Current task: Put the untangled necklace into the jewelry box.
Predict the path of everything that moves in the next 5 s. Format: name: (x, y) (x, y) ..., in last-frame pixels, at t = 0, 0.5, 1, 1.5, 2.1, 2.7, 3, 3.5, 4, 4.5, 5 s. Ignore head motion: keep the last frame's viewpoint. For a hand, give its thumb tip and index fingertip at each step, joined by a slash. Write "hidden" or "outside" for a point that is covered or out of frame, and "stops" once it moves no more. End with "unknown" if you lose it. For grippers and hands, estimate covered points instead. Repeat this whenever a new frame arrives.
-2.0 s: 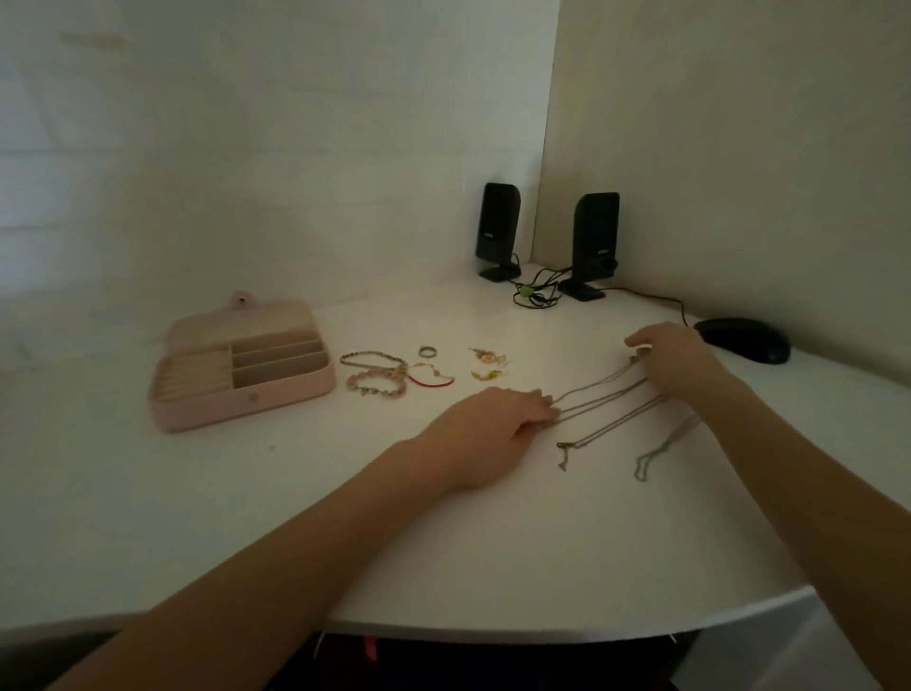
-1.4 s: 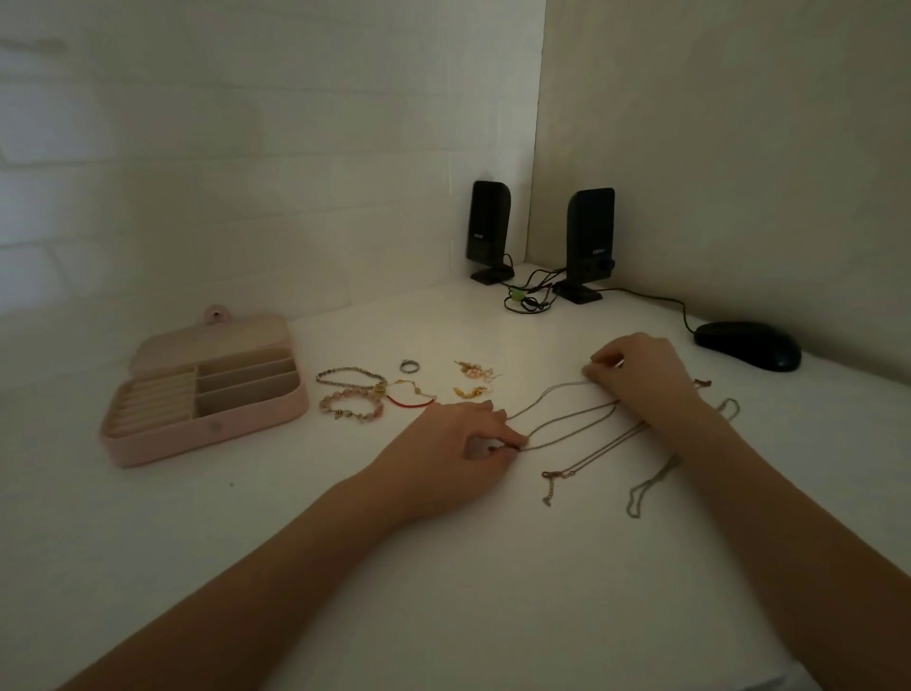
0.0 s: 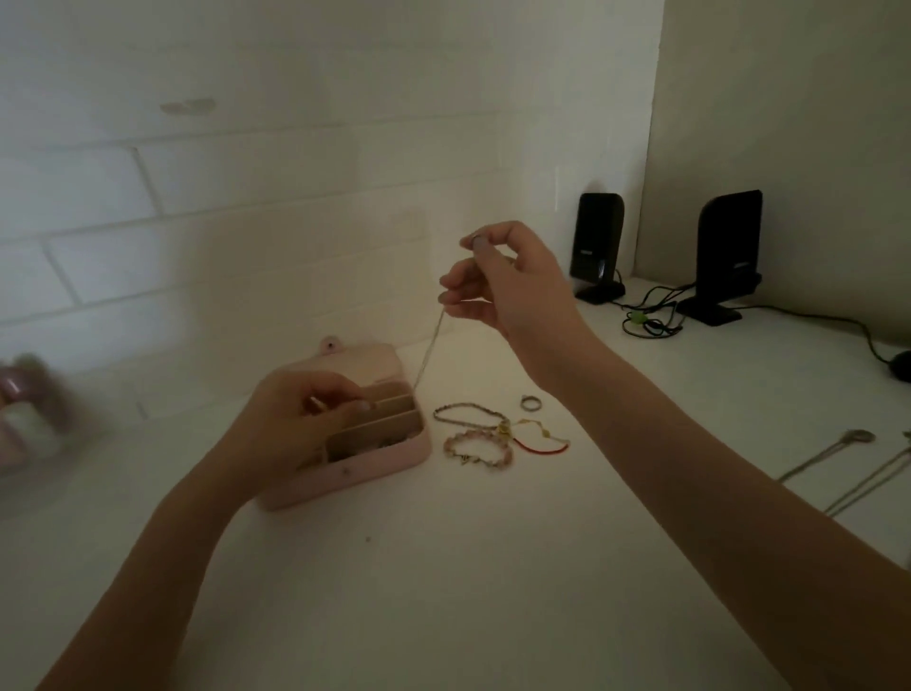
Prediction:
thin silver chain necklace: (427, 353) (373, 408) (377, 444) (377, 444) (377, 444) (377, 444) (377, 444) (377, 444) (377, 444) (377, 444) hidden
chain necklace with round pendant: (818, 457) (818, 457) (818, 457) (818, 457) (809, 498) (740, 508) (530, 324) (334, 331) (335, 303) (334, 360) (388, 405)
left hand: (367, 405)/(375, 408) (388, 422)/(398, 386) (347, 423)/(352, 423) (394, 418)/(402, 408) (724, 544)/(734, 519) (677, 443)/(661, 402) (484, 369)/(519, 383) (344, 377)/(369, 385) (305, 345)/(341, 348) (352, 421)/(369, 391) (332, 396)/(339, 394)
right hand: (480, 243)/(463, 244) (394, 312)/(379, 319) (414, 400)/(405, 399) (535, 352)/(500, 350) (860, 427)/(851, 422) (680, 393)/(681, 387) (568, 255)/(557, 253) (388, 251)/(388, 249) (401, 235)/(402, 231) (360, 281)/(366, 281) (398, 398)/(405, 395)

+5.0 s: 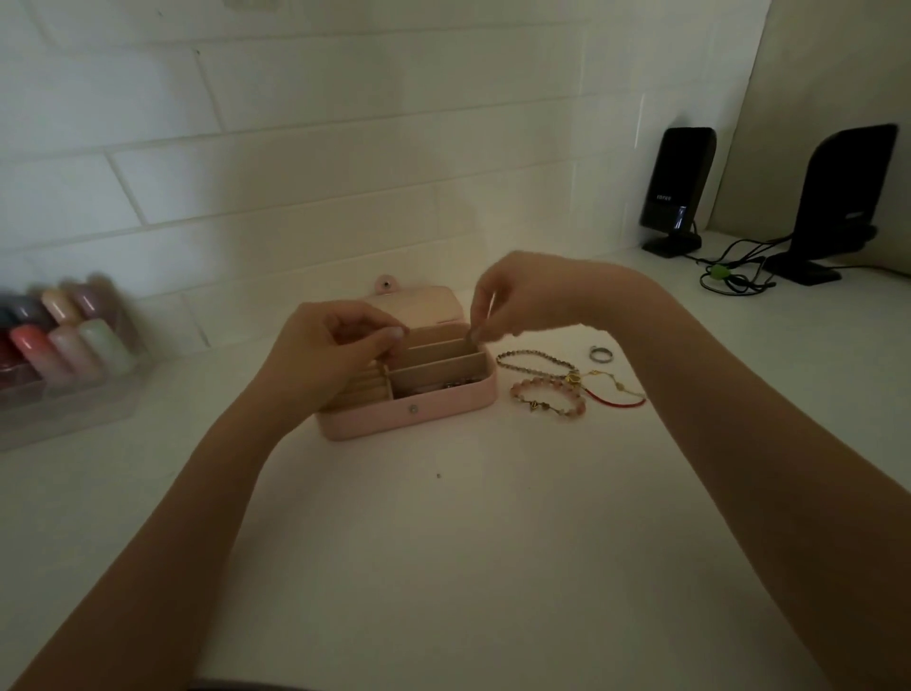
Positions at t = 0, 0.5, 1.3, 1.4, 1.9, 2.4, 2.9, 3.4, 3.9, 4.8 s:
gold chain necklace with small charm: outside outside outside outside outside (842, 309) (535, 228) (400, 208) (381, 281) (426, 286)
left hand: (402, 331)/(410, 329) (411, 350)/(428, 346) outside outside (857, 472)/(886, 450) (721, 342)/(773, 358) (494, 180)/(536, 214) (397, 200)/(430, 227) (375, 173)/(411, 184) (446, 270)/(430, 318)
right hand: (469, 339)/(475, 336) (495, 343)/(483, 345) outside outside outside (808, 190)/(791, 161) (509, 271)/(494, 275) (480, 219)/(473, 234) (464, 204)/(457, 216) (455, 239)/(448, 251)

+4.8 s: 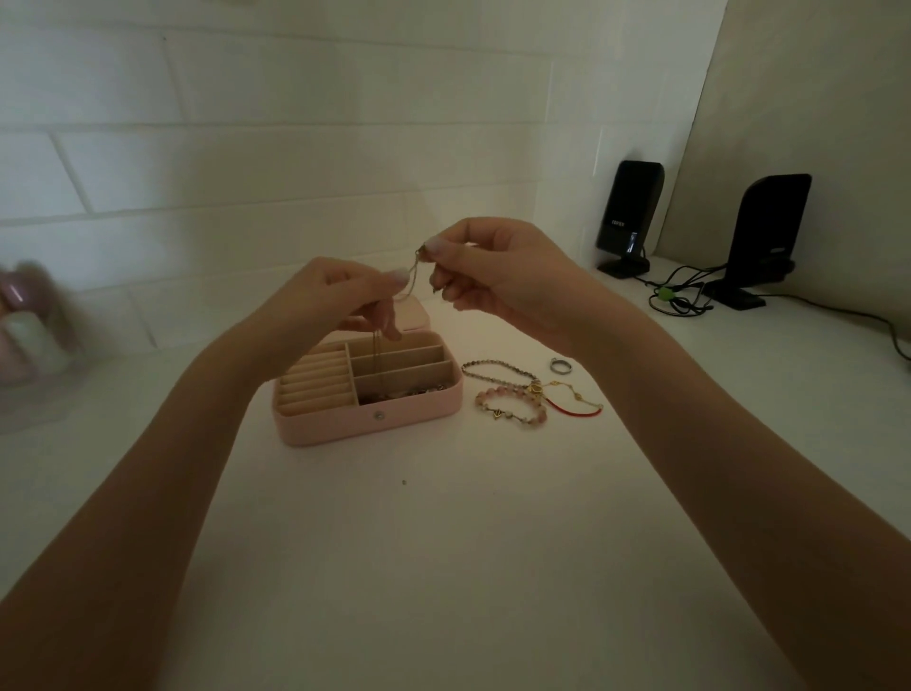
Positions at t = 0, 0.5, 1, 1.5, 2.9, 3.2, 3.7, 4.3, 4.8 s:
gold chain necklace with small charm: (406, 291) (417, 298) (417, 321) (413, 313) (412, 315) (405, 325) (403, 358) hidden hidden
left hand: (420, 278)/(401, 324) (421, 343)/(431, 334) (395, 372)/(393, 370) (396, 358)/(404, 347) (374, 340)/(373, 355) (394, 347)/(418, 330) (393, 371)/(390, 363) (481, 361)/(497, 358) outside
right hand: (429, 248)/(421, 259) (422, 262)/(419, 274) (421, 262)/(420, 272) (421, 257)/(419, 268) (418, 259)/(413, 268) (412, 266)/(408, 275) (420, 341)/(423, 345) (506, 379)/(497, 377) outside

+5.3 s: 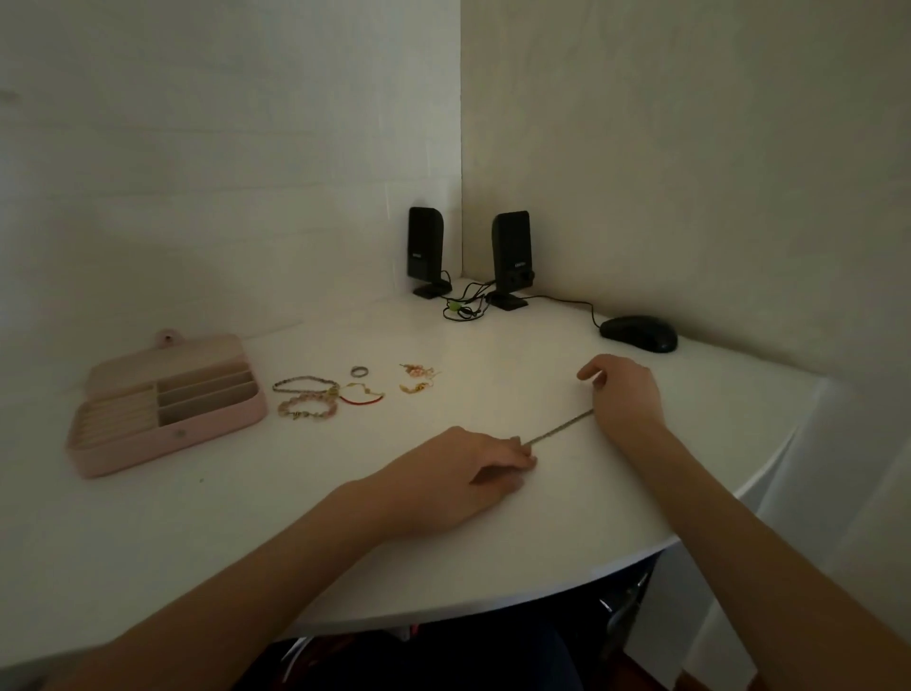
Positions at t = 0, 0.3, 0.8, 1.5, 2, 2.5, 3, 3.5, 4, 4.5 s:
pink jewelry box: (167, 405) (167, 405) (167, 405) (167, 405) (167, 405) (167, 405) (167, 405) (167, 405) (169, 399) (156, 421)
plain silver chain necklace: (559, 427) (500, 413) (290, 356) (169, 360) (184, 332) (187, 355) (201, 378) (204, 399) (215, 413) hidden
left hand: (521, 473)/(541, 454) (500, 404)/(486, 357) (262, 384)/(282, 390) (155, 323)/(180, 319) (178, 339)/(190, 343) (196, 400)/(204, 404) (214, 386)/(220, 375) (195, 394)/(193, 393) (164, 374)/(176, 382) (146, 400)/(159, 397)
right hand: (613, 388)/(583, 372) (484, 357)/(474, 329) (350, 319)/(329, 319) (175, 357)/(168, 361) (206, 321)/(196, 346) (191, 337)/(197, 343) (177, 360)/(180, 360) (213, 390)/(212, 381) (253, 373)/(230, 375) (236, 386)/(219, 402)

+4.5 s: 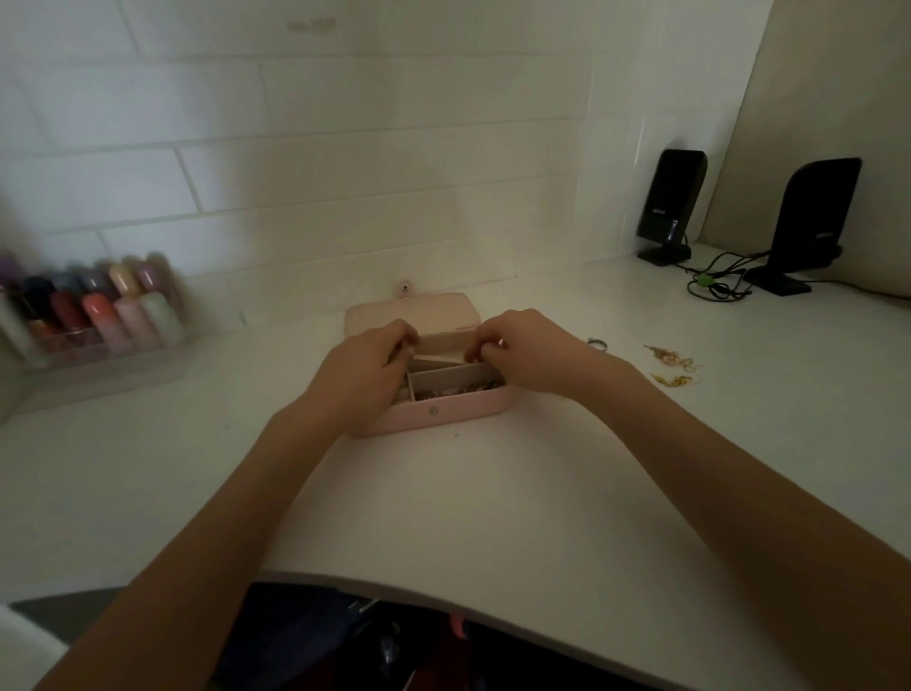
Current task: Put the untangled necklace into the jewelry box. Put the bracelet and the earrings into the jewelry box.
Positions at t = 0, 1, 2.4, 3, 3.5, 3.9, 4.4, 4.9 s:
pink jewelry box: (424, 368) (415, 424) (418, 421) (419, 418) (420, 418) (419, 419) (429, 431) (428, 432)
silver ring: (596, 345) (596, 345) hidden (589, 337) (476, 427) stops
left hand: (408, 342)/(414, 339) (421, 397)/(410, 408) (414, 382)/(410, 392) (388, 331)/(360, 303) (381, 330)/(370, 306) (380, 329)/(371, 309) (393, 335)/(384, 314) (394, 333)/(396, 316)
right hand: (488, 343)/(466, 356) (473, 393)/(473, 390) (485, 348)/(487, 357) (583, 332)/(579, 323) (485, 354)/(467, 341) (546, 353)/(541, 352) (566, 352)/(561, 357) (545, 356)/(556, 358)

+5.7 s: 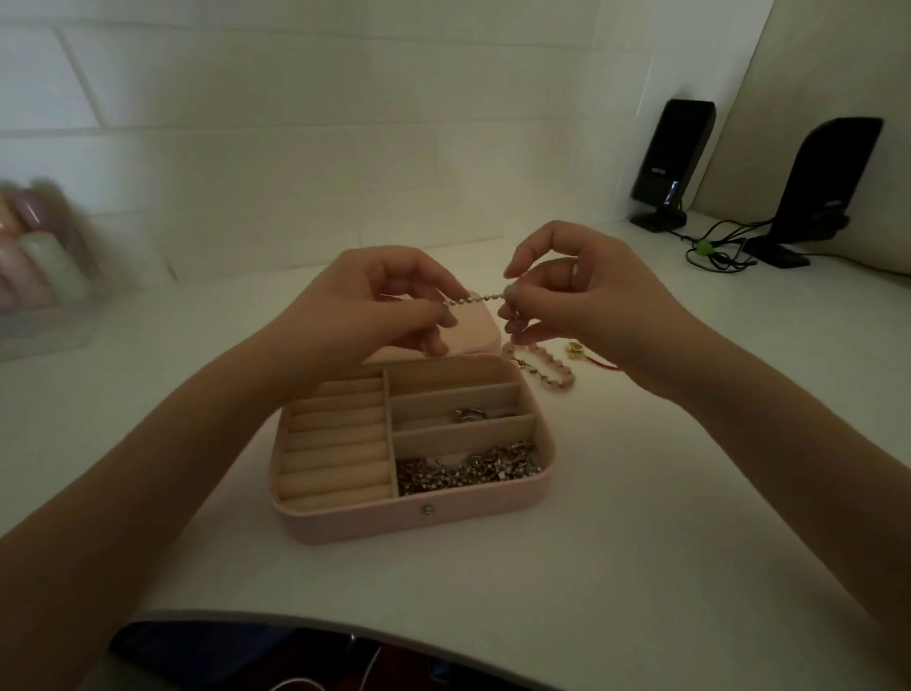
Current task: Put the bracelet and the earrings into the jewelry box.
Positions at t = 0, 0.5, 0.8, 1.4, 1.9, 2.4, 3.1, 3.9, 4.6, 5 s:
thin silver bracelet: (477, 299) (455, 373) (477, 382) (477, 382) (477, 382) (477, 382) hidden hidden hidden hidden
pink beaded bracelet: (542, 366) (542, 366) (534, 359) (542, 371) (521, 359) (469, 310) (466, 376) (445, 388) stops
red cord and gold bracelet: (596, 358) hidden hidden hidden hidden hidden hidden (564, 362) (473, 366) (465, 330)
left hand: (443, 317)/(464, 302) (437, 378)/(440, 365) (439, 332)/(439, 342) (437, 321)/(445, 320) (443, 326)/(454, 316) (460, 323)/(444, 310) (443, 377)/(443, 362) (435, 377)/(447, 352) (484, 366)/(499, 348) (458, 334)/(450, 346)
right hand: (507, 296)/(507, 280) (486, 348)/(484, 347) (509, 360)/(524, 341) (522, 328)/(525, 327) (512, 361)/(525, 364) (490, 290)/(492, 271) (484, 352)/(466, 348) (549, 359)/(566, 353) (470, 312)/(446, 306) (486, 341)/(488, 324)

